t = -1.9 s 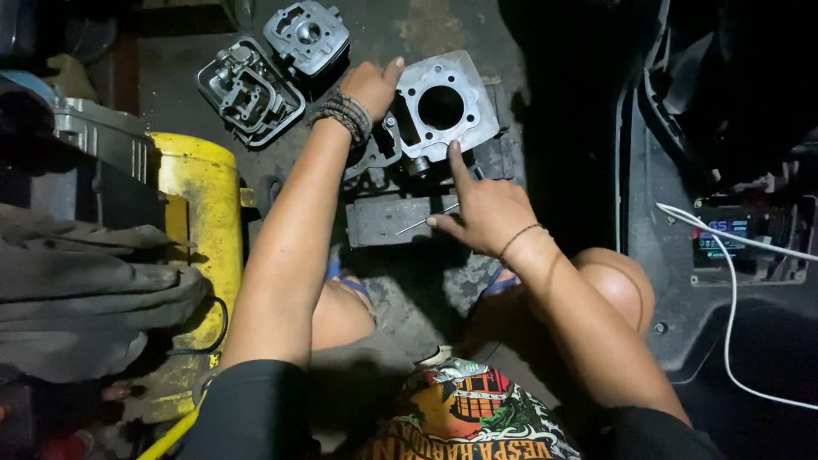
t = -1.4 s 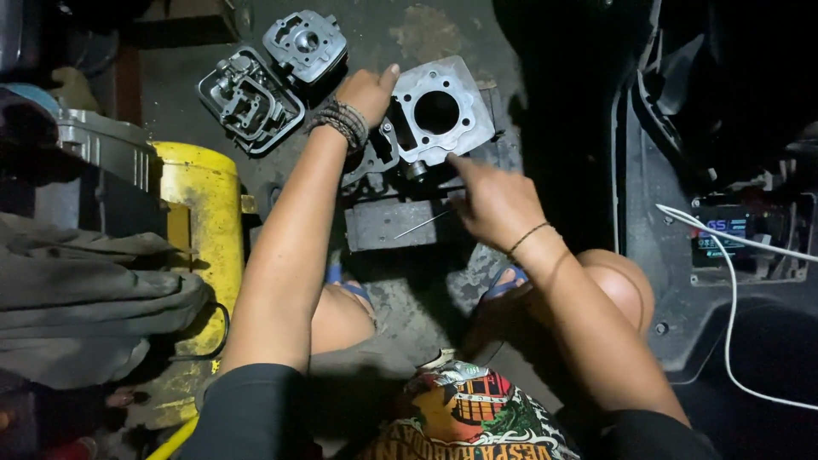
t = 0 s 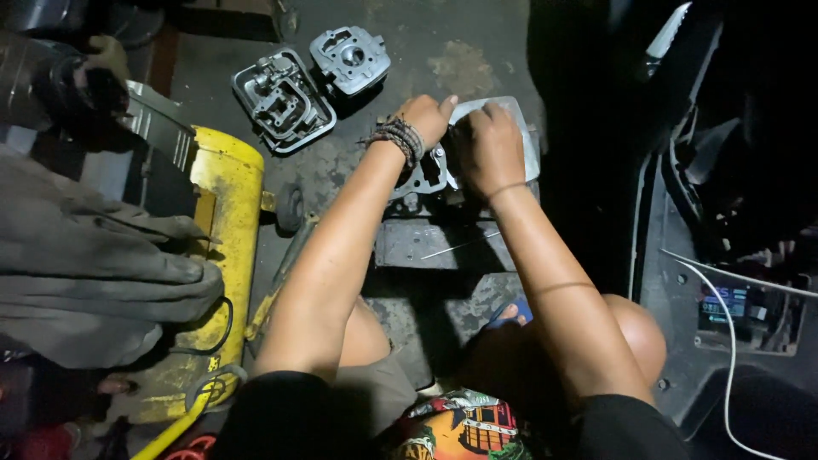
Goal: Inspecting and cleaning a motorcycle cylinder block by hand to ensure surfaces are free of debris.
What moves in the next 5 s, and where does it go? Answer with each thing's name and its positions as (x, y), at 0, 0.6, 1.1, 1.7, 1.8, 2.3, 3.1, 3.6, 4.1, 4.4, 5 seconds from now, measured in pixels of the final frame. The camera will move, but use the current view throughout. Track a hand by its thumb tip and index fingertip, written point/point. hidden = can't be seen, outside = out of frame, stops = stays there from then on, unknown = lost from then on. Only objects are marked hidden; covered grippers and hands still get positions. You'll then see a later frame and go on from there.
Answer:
silver cylinder block: (493, 143) (491, 141) (487, 141) (487, 141) (486, 144) (488, 142) (485, 141) (488, 141) (485, 140) (486, 140) (476, 141)
small dark rag: (460, 143) (459, 153) (451, 146) (465, 124) (463, 125) (449, 129) (461, 165) (469, 165) (466, 165) (449, 138) (453, 158)
right hand: (470, 133)/(468, 127) (472, 151)/(466, 134) (465, 130)/(466, 130) (481, 99)/(482, 98) (480, 101)/(482, 93) (451, 107)/(466, 108) (473, 157)/(473, 156) (478, 158)/(476, 155) (476, 156)/(474, 157) (461, 120)/(463, 124) (466, 142)/(464, 145)

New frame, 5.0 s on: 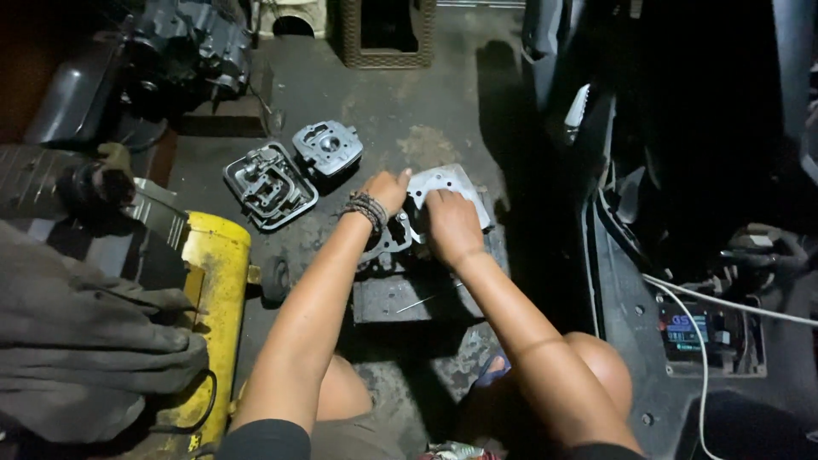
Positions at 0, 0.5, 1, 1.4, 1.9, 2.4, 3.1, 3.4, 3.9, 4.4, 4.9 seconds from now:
small dark rag: (424, 220) (419, 211) (423, 205) (420, 194) (415, 189) (411, 184) (409, 210) (438, 174) (453, 173) (441, 180) (436, 181)
right hand: (433, 205)/(433, 208) (432, 192)/(431, 194) (432, 194)/(431, 195) (428, 183)/(426, 183) (425, 183)/(426, 181) (415, 175)/(420, 174) (412, 199)/(414, 197) (443, 166)/(446, 164) (460, 165)/(462, 163) (450, 167)/(450, 169) (444, 173)/(448, 171)

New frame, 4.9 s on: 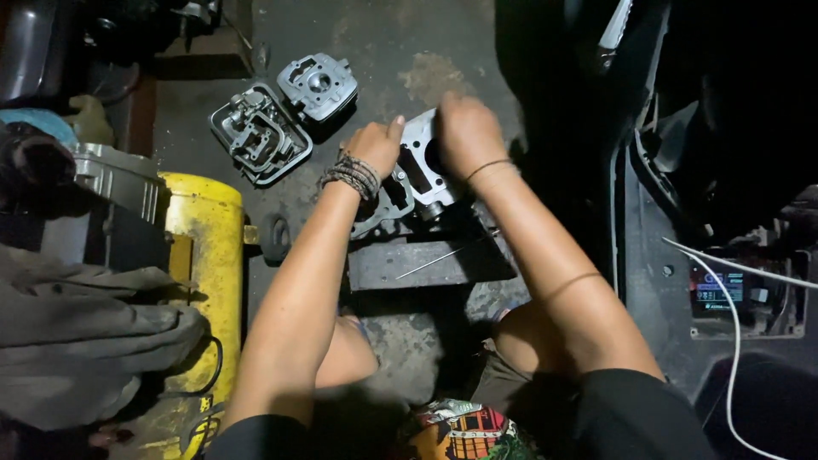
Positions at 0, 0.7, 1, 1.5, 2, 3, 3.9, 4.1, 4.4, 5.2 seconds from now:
small dark rag: (438, 125) (409, 151) (449, 123) (404, 153) (405, 153) (421, 138) (445, 128) (420, 141) (437, 130) (474, 121)
right hand: (448, 115)/(452, 113) (421, 134)/(422, 134) (460, 110)/(462, 113) (415, 126)/(414, 132) (401, 124)/(418, 132) (433, 119)/(432, 123) (456, 118)/(458, 114) (429, 131)/(434, 125) (451, 115)/(453, 115) (482, 128)/(494, 108)

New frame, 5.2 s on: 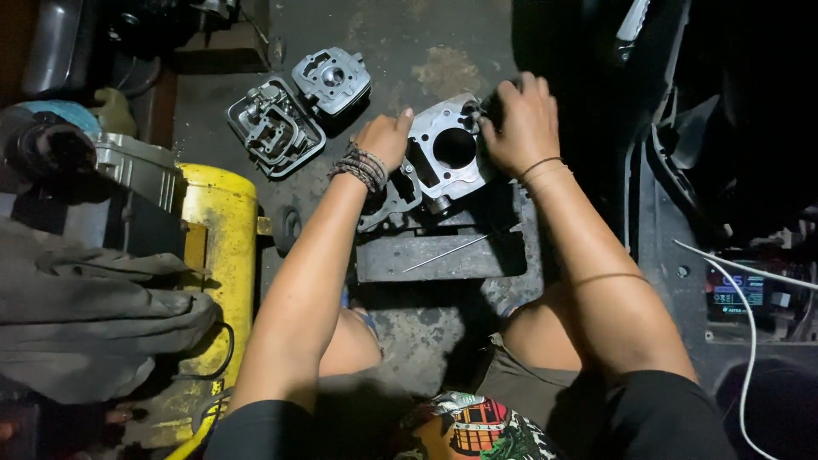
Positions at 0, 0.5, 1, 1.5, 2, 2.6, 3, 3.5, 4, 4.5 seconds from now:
small dark rag: (483, 115) (427, 132) (419, 147) (445, 119) (428, 153) (442, 128) (419, 152) (447, 125) (505, 90) (415, 139)
right hand: (491, 122)/(504, 102) (430, 131)/(431, 128) (419, 149)/(420, 135) (450, 117)/(455, 108) (433, 147)/(430, 143) (440, 132)/(441, 126) (424, 148)/(424, 141) (450, 124)/(457, 119) (510, 100)/(515, 96) (418, 134)/(423, 129)

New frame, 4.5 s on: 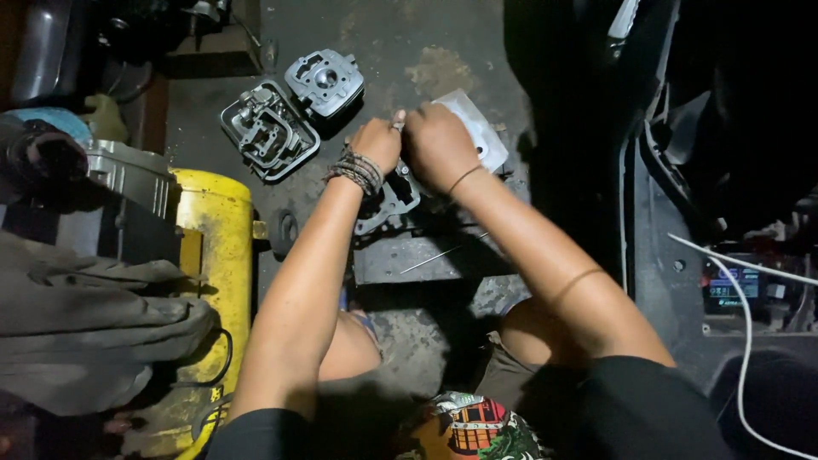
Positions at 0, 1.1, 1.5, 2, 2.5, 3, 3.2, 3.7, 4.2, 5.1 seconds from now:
small dark rag: (409, 141) (426, 169) (433, 171) (452, 141) (457, 111) (450, 116) (452, 111) (481, 87) (432, 157) (461, 172)
left hand: (396, 121)/(394, 147) (404, 112)/(396, 141) stops
right hand: (412, 136)/(416, 131) (435, 167)/(432, 158) (432, 172)/(437, 158) (447, 153)/(470, 154) (426, 141)/(475, 99) (414, 140)/(467, 120) (425, 120)/(468, 119) (478, 79)/(492, 101) (421, 168)/(435, 157) (469, 178)/(461, 162)

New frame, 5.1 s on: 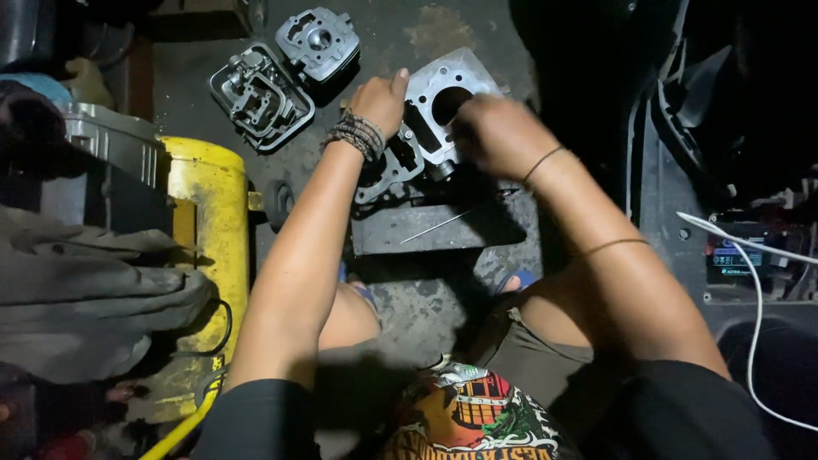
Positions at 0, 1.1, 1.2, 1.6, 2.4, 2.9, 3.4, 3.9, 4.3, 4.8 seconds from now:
small dark rag: (463, 138) (471, 121) (496, 98) (458, 119) (445, 146) (454, 129) (443, 140) (479, 108) (524, 83) (517, 91)
right hand: (471, 144)/(463, 127) (491, 132)/(473, 101) (499, 114)/(495, 83) (471, 134)/(466, 109) (454, 152)/(450, 138) (470, 137)/(471, 121) (446, 142)/(456, 128) (484, 110)/(492, 99) (528, 83)/(538, 75) (526, 88)/(528, 85)

